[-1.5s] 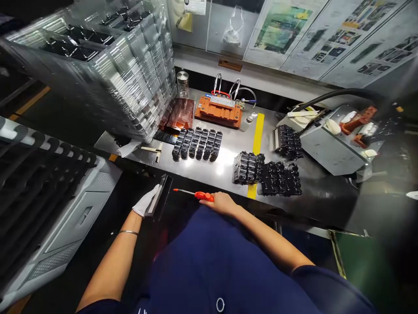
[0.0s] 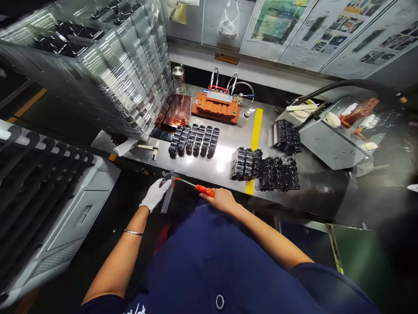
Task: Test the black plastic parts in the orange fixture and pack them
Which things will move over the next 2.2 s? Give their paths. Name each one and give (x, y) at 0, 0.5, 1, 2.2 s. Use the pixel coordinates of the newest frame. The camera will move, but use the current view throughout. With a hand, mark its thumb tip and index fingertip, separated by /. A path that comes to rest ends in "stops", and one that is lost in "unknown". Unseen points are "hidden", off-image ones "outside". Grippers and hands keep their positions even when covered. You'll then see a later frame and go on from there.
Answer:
red-handled screwdriver: (200, 188) (244, 182) (246, 185) (193, 196)
black plastic part: (168, 191) (218, 166) (230, 162) (230, 162)
black plastic part: (213, 142) (213, 142) (218, 144) (159, 192)
left hand: (171, 180)/(170, 182) (221, 168)/(219, 162) (225, 150)/(222, 146) (158, 200)/(157, 191)
right hand: (200, 194)/(209, 199) (243, 187)/(241, 194) (249, 190)/(251, 197) (192, 202)/(205, 206)

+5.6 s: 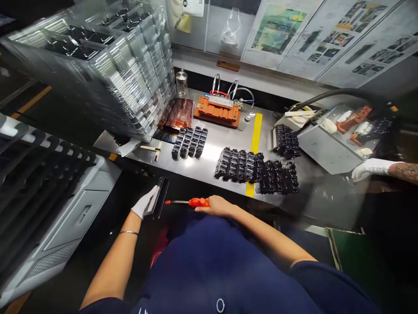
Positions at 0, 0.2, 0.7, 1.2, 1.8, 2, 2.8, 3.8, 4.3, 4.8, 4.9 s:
red-handled screwdriver: (193, 202) (191, 195) (193, 195) (185, 201) (189, 193) (193, 189) (242, 186) (198, 196) (187, 201) (186, 203) (184, 205)
black plastic part: (157, 198) (155, 205) (154, 195) (158, 187) (162, 190) (163, 193) (216, 157) stops
black plastic part: (201, 143) (201, 143) (201, 143) (201, 143) (201, 143) (201, 143) (201, 143) (171, 175) (154, 194) (155, 187) (158, 186)
left hand: (157, 188)/(161, 197) (155, 190)/(160, 200) (154, 199)/(154, 190) (160, 178)/(156, 179) (163, 182)/(161, 181) (166, 186)/(164, 183) (220, 151)/(215, 148) unknown
right hand: (194, 209)/(207, 212) (192, 202)/(204, 206) (193, 201)/(207, 208) (186, 208)/(199, 208) (189, 200)/(201, 202) (194, 195)/(204, 199) (243, 191)/(244, 198) (198, 207)/(210, 211) (187, 208)/(202, 212) stops

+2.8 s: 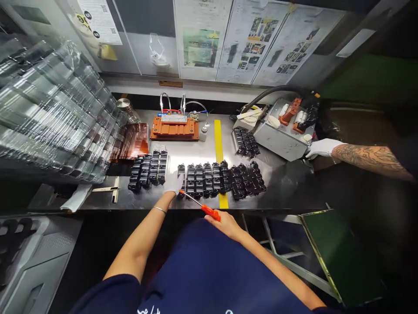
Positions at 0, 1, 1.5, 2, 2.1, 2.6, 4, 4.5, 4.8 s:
red-handled screwdriver: (205, 208) (159, 238) (145, 250) (145, 253) (143, 256) (149, 235) (205, 211) (189, 220) (171, 234)
black plastic part: (163, 167) (135, 214) (117, 244) (116, 237) (120, 233) (124, 235) (175, 180) stops
black plastic part: (154, 168) (154, 168) (154, 168) (154, 168) (154, 168) (154, 168) (155, 165) (156, 198) (133, 235)
right hand: (205, 216)/(210, 221) (157, 255)/(177, 250) (143, 262)/(166, 257) (144, 264)/(166, 257) (142, 266)/(163, 259) (147, 247)/(165, 243) (205, 218)/(211, 225) (189, 231)/(201, 232) (172, 244)/(186, 241)

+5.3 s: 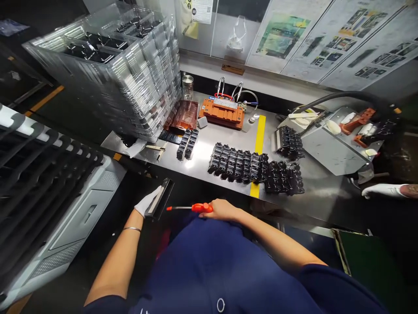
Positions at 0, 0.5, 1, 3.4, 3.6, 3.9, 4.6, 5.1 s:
red-handled screwdriver: (196, 208) (194, 206) (194, 203) (208, 194) (208, 195) (221, 184) (243, 163) (220, 187)
black plastic part: (160, 200) (164, 192) (169, 190) hidden (171, 189) (188, 171) (208, 156) (208, 156)
black plastic part: (191, 144) (191, 144) (191, 144) (191, 144) (191, 144) (191, 144) (193, 141) (190, 160)
left hand: (162, 188)/(165, 196) (168, 182)/(166, 181) (173, 181)/(171, 179) unknown
right hand: (199, 214)/(211, 215) (196, 214)/(210, 215) (196, 211)/(209, 212) (209, 204)/(220, 208) (210, 204)/(221, 209) (222, 190)/(227, 197) (243, 167)/(243, 175) (222, 194)/(230, 200)

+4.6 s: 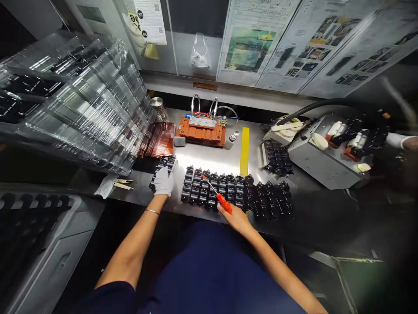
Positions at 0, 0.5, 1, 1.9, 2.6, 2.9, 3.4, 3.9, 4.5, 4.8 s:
red-handled screwdriver: (220, 198) (195, 232) (142, 258) (132, 255) (140, 234) (144, 233) (173, 238) (203, 225) (178, 233) (141, 255)
black plastic part: (168, 170) (167, 191) (118, 238) (111, 236) (114, 239) (116, 239) (136, 229) (178, 181) stops
black plastic part: (157, 174) (157, 174) (157, 174) (157, 174) (157, 174) (157, 174) (157, 174) (157, 174) (151, 216) (141, 219)
left hand: (173, 174)/(169, 168) (169, 202)/(162, 191) (118, 228)/(123, 234) (109, 229)/(109, 229) (109, 235)/(114, 229) (113, 236)/(117, 229) (136, 225)/(140, 220) (182, 175)/(177, 169) (153, 213)/(153, 207) unknown
right hand: (218, 206)/(221, 212) (196, 244)/(207, 249) (146, 264)/(163, 262) (132, 267)/(151, 263) (136, 246)/(155, 242) (142, 246)/(157, 244) (173, 253)/(188, 252) (202, 235)/(208, 239) (179, 246)/(193, 246) (145, 255)/(163, 249)

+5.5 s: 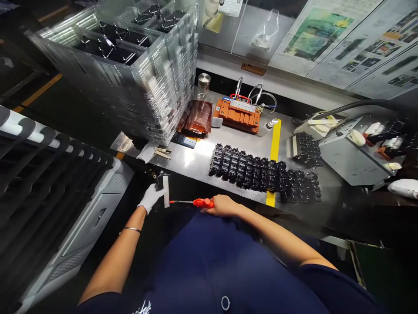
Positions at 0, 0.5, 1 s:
red-handled screwdriver: (197, 202) (209, 202) (216, 205)
black plastic part: (163, 188) (167, 195) (186, 185)
left hand: (168, 189)/(163, 186) (173, 190)/(170, 187) (193, 175)/(188, 177)
right hand: (200, 211)/(212, 211) (214, 211)/(224, 212) (222, 214)/(230, 215)

